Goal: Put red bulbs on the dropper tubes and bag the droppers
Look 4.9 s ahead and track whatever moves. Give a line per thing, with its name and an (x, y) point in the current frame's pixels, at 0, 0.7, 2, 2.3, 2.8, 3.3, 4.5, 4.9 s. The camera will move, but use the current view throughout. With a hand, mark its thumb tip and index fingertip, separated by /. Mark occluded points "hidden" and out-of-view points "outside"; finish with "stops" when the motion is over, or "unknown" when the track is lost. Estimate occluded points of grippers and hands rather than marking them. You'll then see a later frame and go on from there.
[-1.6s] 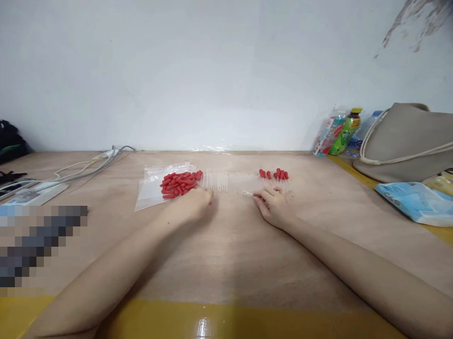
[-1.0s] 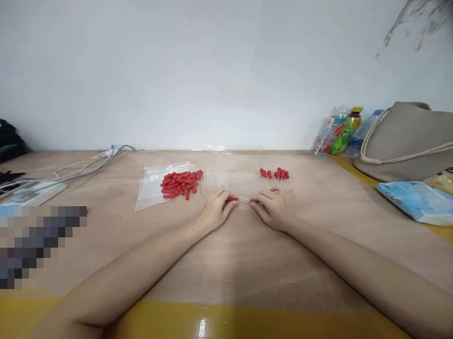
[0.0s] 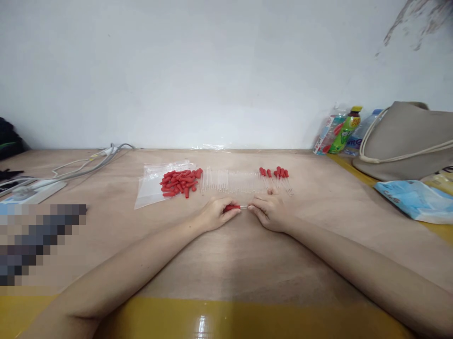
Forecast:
red rubber bulb: (233, 207) (265, 170) (290, 174) stops
clear glass dropper tube: (246, 207) (274, 177) hidden hidden hidden hidden hidden hidden
red rubber bulb: hidden hidden hidden hidden hidden (214, 185) (233, 201) (232, 204)
clear glass dropper tube: hidden hidden hidden hidden (254, 170) (247, 191) (245, 202) (244, 204)
left hand: (239, 211)/(239, 210) (237, 207)/(240, 196) (237, 208)/(239, 206) (232, 201)/(232, 197) (195, 181)/(194, 184) (215, 184)/(216, 183) (237, 204)/(238, 204) (238, 207)/(237, 205)
right hand: (251, 206)/(250, 210) (274, 178)/(279, 186) (264, 183)/(266, 184) (263, 184)/(263, 182) (260, 178)/(261, 181) (256, 196)/(254, 196) (254, 201)/(252, 203) (251, 203)/(251, 206)

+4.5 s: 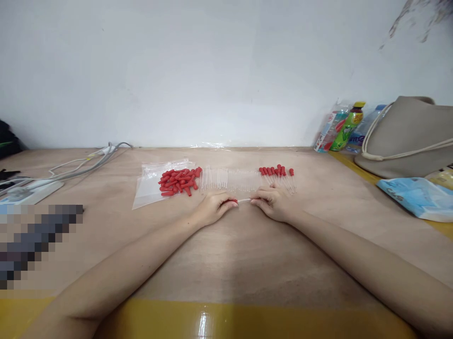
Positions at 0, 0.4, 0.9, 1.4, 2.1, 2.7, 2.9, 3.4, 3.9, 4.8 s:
red rubber bulb: (233, 201) (232, 203) (231, 199) (233, 201) (232, 201) (272, 165) hidden hidden hidden hidden
clear glass dropper tube: (246, 201) (245, 203) (244, 200) (244, 200) (242, 200) (277, 173) hidden hidden hidden hidden
red rubber bulb: hidden hidden hidden hidden hidden hidden hidden hidden (190, 177) (215, 179)
clear glass dropper tube: hidden hidden hidden hidden hidden hidden hidden hidden (255, 180) (244, 193)
left hand: (237, 203)/(238, 204) (238, 207)/(237, 204) (234, 202)/(237, 196) (237, 204)/(239, 202) (237, 204)/(239, 201) (235, 203)/(230, 204) (235, 203)/(234, 203) (234, 204)/(235, 204) (194, 179)/(192, 182) (219, 182)/(221, 172)
right hand: (254, 200)/(252, 202) (252, 202)/(251, 206) (252, 202)/(245, 201) (251, 203)/(245, 201) (245, 203)/(245, 205) (276, 173)/(277, 175) (274, 176)/(278, 175) (266, 182)/(266, 184) (256, 184)/(257, 185) (257, 197)/(248, 193)

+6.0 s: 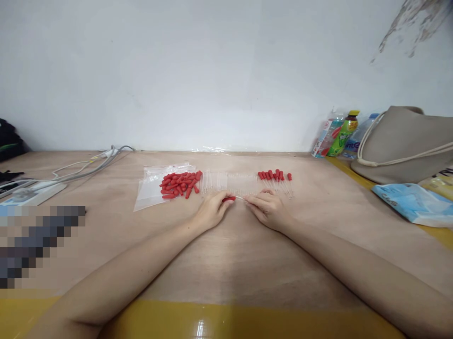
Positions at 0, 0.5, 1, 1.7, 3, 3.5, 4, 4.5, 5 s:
red rubber bulb: (231, 199) (233, 205) (236, 208) (232, 206) (268, 167) hidden hidden hidden hidden
clear glass dropper tube: (241, 199) (243, 205) (244, 208) (245, 206) (275, 175) hidden hidden hidden hidden
clear glass dropper tube: hidden hidden hidden hidden hidden hidden hidden (257, 179) (249, 193)
left hand: (233, 201)/(235, 198) (235, 207)/(237, 207) (238, 212)/(240, 210) (236, 210)/(237, 205) (235, 209)/(237, 198) (233, 209)/(235, 203) (214, 190)/(212, 191) (198, 190)/(196, 192) (224, 207)/(232, 204)
right hand: (250, 204)/(243, 200) (252, 205)/(243, 205) (249, 208)/(248, 211) (248, 207)/(248, 208) (272, 176)/(274, 183) (266, 177)/(273, 183) (260, 185)/(261, 187) (260, 178)/(263, 189) (258, 197)/(253, 196)

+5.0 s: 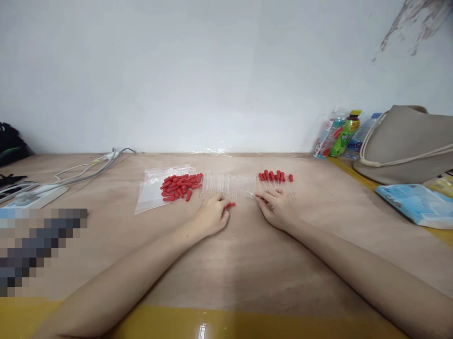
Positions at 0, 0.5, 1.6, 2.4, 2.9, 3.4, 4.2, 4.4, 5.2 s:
red rubber bulb: (231, 205) (231, 201) (233, 211) (235, 215) (254, 178) (280, 176) hidden hidden hidden
clear glass dropper tube: (251, 195) (243, 203) (244, 211) (243, 215) (264, 186) hidden hidden hidden hidden
red rubber bulb: hidden hidden hidden hidden hidden hidden hidden (200, 177) (214, 178)
clear glass dropper tube: hidden hidden hidden hidden hidden hidden hidden (258, 184) (247, 195)
left hand: (225, 209)/(233, 206) (232, 204)/(235, 203) (237, 214)/(239, 213) (238, 218)/(239, 216) (234, 210)/(236, 195) (234, 212)/(238, 202) (218, 190)/(215, 192) (203, 178)/(201, 176) (214, 178)/(213, 177)
right hand: (260, 200)/(254, 198) (252, 207)/(248, 206) (252, 211)/(249, 212) (245, 214)/(247, 217) (265, 186)/(267, 194) (275, 179)/(282, 184) (264, 187)/(263, 189) (260, 186)/(261, 187) (259, 198)/(255, 199)

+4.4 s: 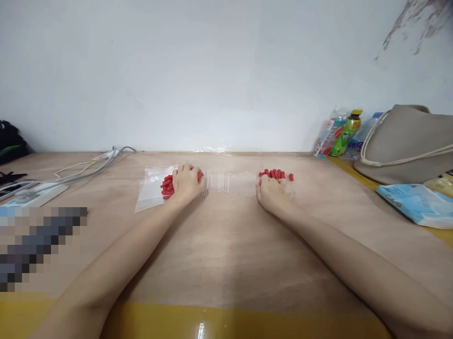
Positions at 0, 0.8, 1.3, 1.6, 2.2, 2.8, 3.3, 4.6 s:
red rubber bulb: (200, 175) (214, 176) (223, 198) (226, 199) (229, 201) (231, 205) (232, 209) (277, 173)
clear glass dropper tube: (258, 183) (246, 193) (246, 197) (244, 200) (242, 201) (241, 205) (241, 209) hidden
left hand: (203, 176)/(201, 174) (214, 177)/(213, 176) (228, 200)/(227, 199) (232, 201)/(231, 200) (234, 203)/(235, 201) (234, 208)/(235, 207) (236, 213)/(238, 210) (231, 207)/(231, 202)
right hand: (260, 184)/(261, 186) (259, 196)/(255, 197) (256, 200)/(251, 198) (252, 202)/(248, 201) (250, 204)/(246, 203) (249, 206)/(246, 207) (245, 209)/(246, 213) (271, 177)/(276, 184)

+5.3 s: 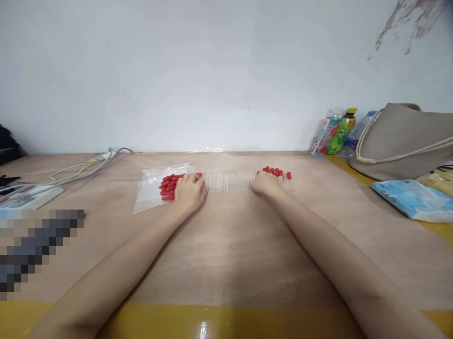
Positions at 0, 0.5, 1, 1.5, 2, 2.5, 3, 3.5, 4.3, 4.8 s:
red rubber bulb: hidden hidden (226, 200) (227, 200) (231, 207) (231, 211) (231, 212) (259, 171) hidden hidden
clear glass dropper tube: hidden (252, 177) (243, 196) (241, 200) (243, 208) (244, 211) (243, 211) (269, 179) hidden hidden
left hand: (206, 186)/(206, 187) (199, 182)/(199, 182) (230, 203)/(230, 197) (232, 204)/(233, 201) (234, 210)/(237, 211) (236, 214)/(237, 212) (235, 214)/(236, 212) (230, 207)/(231, 204) (230, 207)/(231, 206) (223, 201)/(222, 201)
right hand: (255, 183)/(256, 185) (253, 177)/(254, 182) (255, 201)/(247, 198) (251, 204)/(247, 204) (250, 209)/(247, 210) (250, 210)/(251, 215) (245, 210)/(249, 217) (270, 180)/(269, 185) (263, 179)/(265, 185) (253, 183)/(256, 186)

